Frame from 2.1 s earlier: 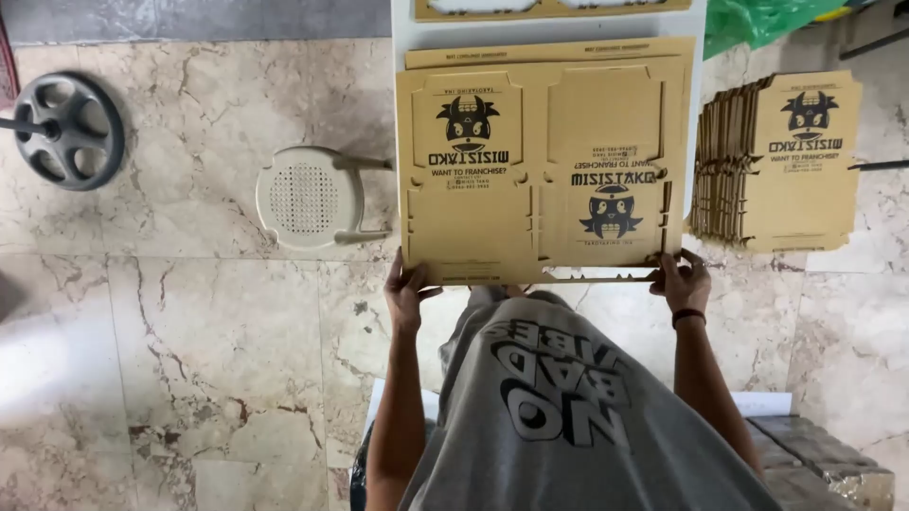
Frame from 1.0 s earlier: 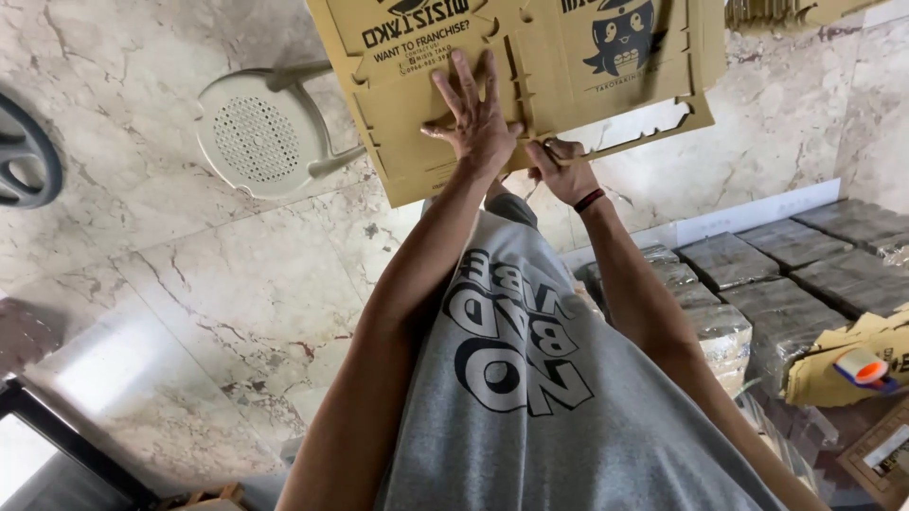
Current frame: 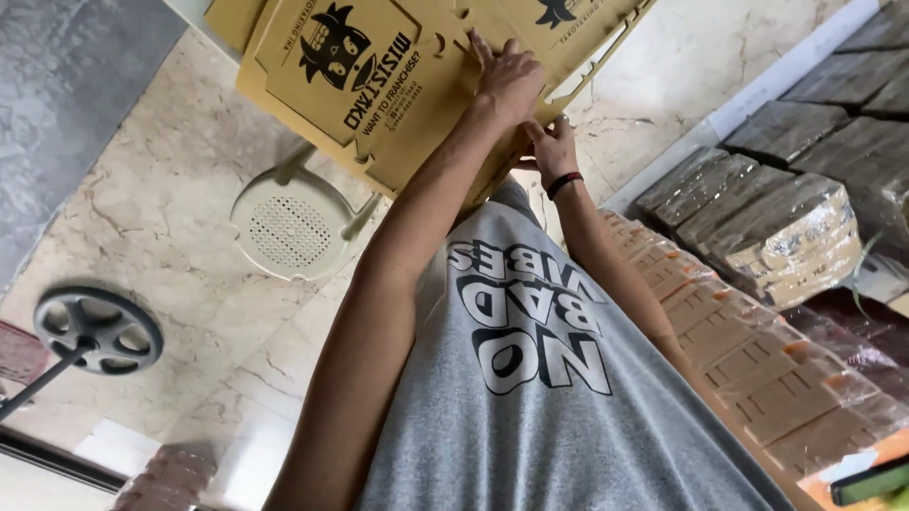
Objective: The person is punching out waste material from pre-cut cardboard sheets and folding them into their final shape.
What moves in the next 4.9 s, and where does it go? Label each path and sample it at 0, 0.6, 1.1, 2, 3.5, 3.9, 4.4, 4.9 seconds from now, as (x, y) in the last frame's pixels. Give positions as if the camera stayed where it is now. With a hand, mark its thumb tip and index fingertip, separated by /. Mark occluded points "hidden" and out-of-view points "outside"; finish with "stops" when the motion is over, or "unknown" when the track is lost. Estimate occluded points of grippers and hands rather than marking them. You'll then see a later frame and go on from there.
cardboard waste frame: (464, 28) (444, 14) (456, 8) (456, 11) (450, 29) (464, 37) (477, 52) (488, 101)
bunch of printed cardboard box blanks: (386, 97) (386, 72) (397, 78) (399, 79) (380, 83) (383, 84) (379, 85) (379, 93)
left hand: (530, 106)/(523, 97) (524, 97)/(523, 94) (492, 123)/(469, 48) (455, 123)/(480, 56) (443, 145)/(500, 116) (444, 141)/(503, 119) (430, 133)/(497, 123) (432, 158)/(488, 145)
right hand: (527, 118)/(536, 124) (527, 132)/(545, 122) (515, 107)/(559, 96) (512, 135)/(537, 132) (499, 140)/(503, 174) (498, 136)/(501, 168) (497, 152)/(489, 178) (461, 178)/(466, 213)

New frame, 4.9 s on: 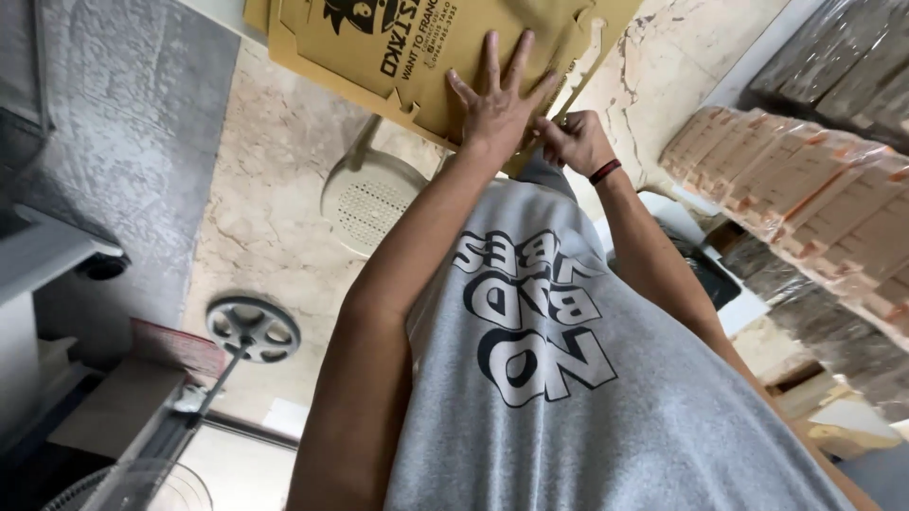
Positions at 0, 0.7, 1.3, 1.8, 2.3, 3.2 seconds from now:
cardboard waste frame: (547, 17) (574, 62) (593, 69) (598, 69) outside outside
bunch of printed cardboard box blanks: (426, 50) (443, 37) (460, 44) (448, 42) (448, 46) (461, 27)
left hand: (496, 104)/(557, 69) (515, 115)/(555, 44) (520, 110)/(570, 52) (526, 119)/(571, 51) (574, 100)/(570, 69) (595, 152)/(572, 185)
right hand: (533, 118)/(546, 156) (536, 151)/(525, 172) (557, 133)/(540, 161) (557, 134)/(544, 163) (560, 140)/(535, 165) outside

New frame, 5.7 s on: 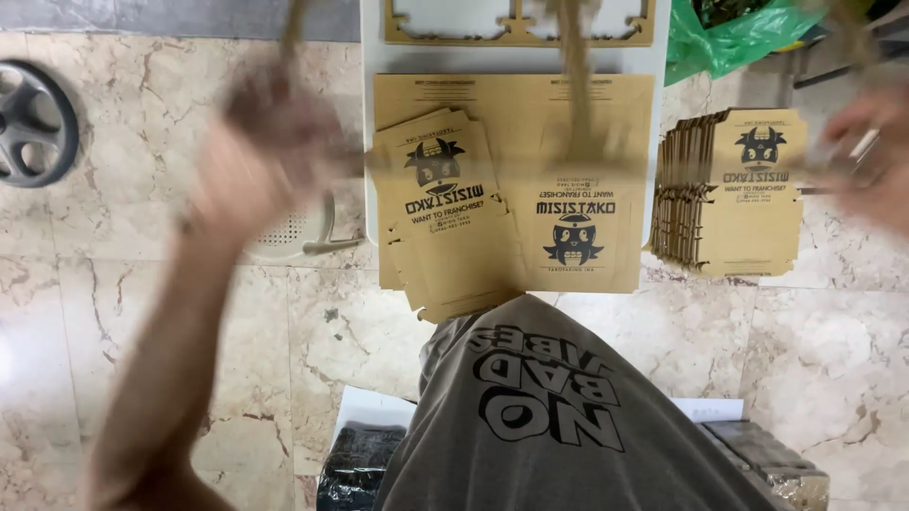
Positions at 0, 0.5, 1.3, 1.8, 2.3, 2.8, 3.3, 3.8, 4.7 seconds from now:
cardboard waste frame: (575, 71) (501, 209) (496, 213) (499, 208) (499, 212) (500, 225) (502, 228) (516, 218) (503, 214)
left hand: (395, 159)/(322, 23) (413, 332)/(396, 309) (375, 226)/(384, 198) (375, 223)/(384, 197) (374, 225)/(386, 198) (381, 218)/(388, 199) (390, 221)/(390, 199) (394, 212)/(393, 198) (388, 223)/(393, 201)
right hand: (785, 180)/(818, 139) (599, 315)/(611, 309) (615, 263)/(630, 249) (624, 224)/(610, 195) (620, 284)/(637, 293) (618, 298)/(628, 307) (629, 314)/(645, 312) (688, 339)/(694, 315) (641, 241)/(621, 199)

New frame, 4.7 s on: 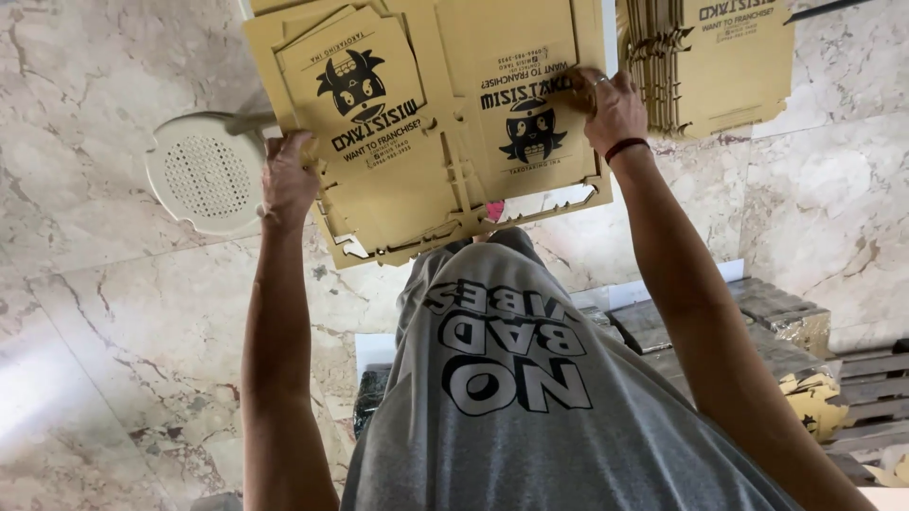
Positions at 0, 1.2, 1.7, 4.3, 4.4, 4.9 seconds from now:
cardboard waste frame: (447, 121) (459, 122) (464, 115) outside outside outside
left hand: (320, 163)/(318, 135) (325, 168)/(337, 133) (333, 165)/(339, 156) outside outside (352, 233)/(328, 228)
right hand: (611, 114)/(581, 68) (612, 116)/(595, 69) (631, 94)/(612, 72) outside unknown

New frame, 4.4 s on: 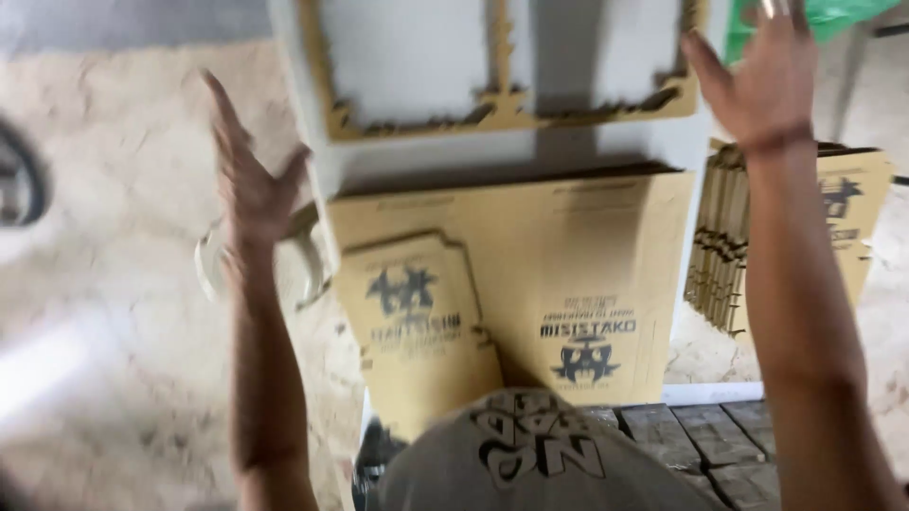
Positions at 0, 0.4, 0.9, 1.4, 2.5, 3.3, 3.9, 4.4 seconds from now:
bunch of printed cardboard box blanks: (419, 336) (423, 323) (464, 368) (788, 364) (836, 261) (814, 310) stops
full printed pre-cut cardboard sheet: (511, 291) (511, 291) (511, 291) (511, 291) (511, 291) (517, 298) (500, 312) (489, 332)
left hand: (310, 153)/(210, 84) (393, 411)/(369, 392) (433, 471)/(426, 432) (714, 421)/(695, 373) (786, 332)/(771, 292) (400, 403)/(377, 374) (375, 416)/(359, 387) (356, 411)/(342, 378)

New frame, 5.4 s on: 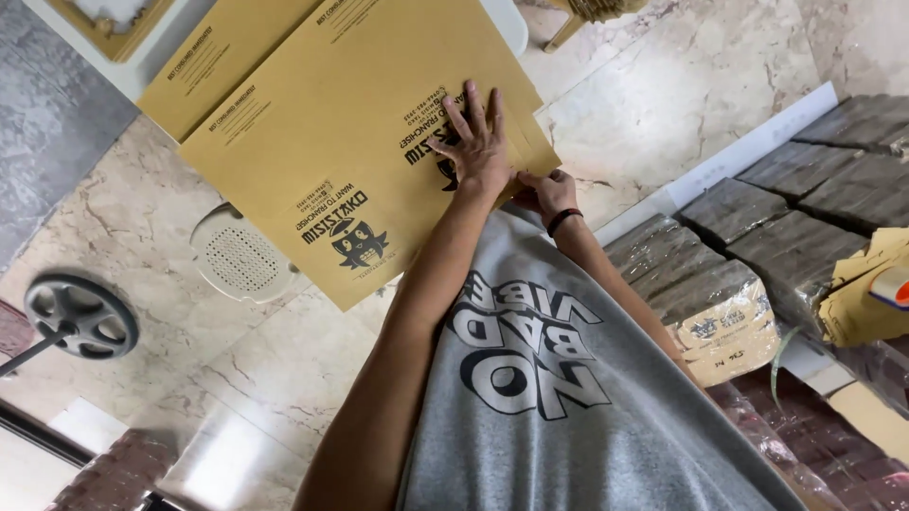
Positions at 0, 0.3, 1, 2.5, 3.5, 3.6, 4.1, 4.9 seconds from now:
full printed pre-cut cardboard sheet: (372, 135) (368, 134) (370, 132) (367, 151) (379, 152) (374, 150) (369, 162) (380, 160)
left hand: (502, 170)/(492, 93) (500, 170)/(490, 93) (502, 136)/(469, 64) (481, 81)/(444, 6) (407, 167)/(380, 121) (411, 181)/(372, 132) (446, 182)/(411, 97) (391, 237)/(378, 177)
right hand: (518, 176)/(523, 177) (516, 177)/(523, 175) (543, 133)/(544, 147) (500, 8)/(506, 55) (479, 230)/(470, 235) (453, 237)/(456, 246) (418, 225)/(418, 247) (404, 256)/(414, 252)

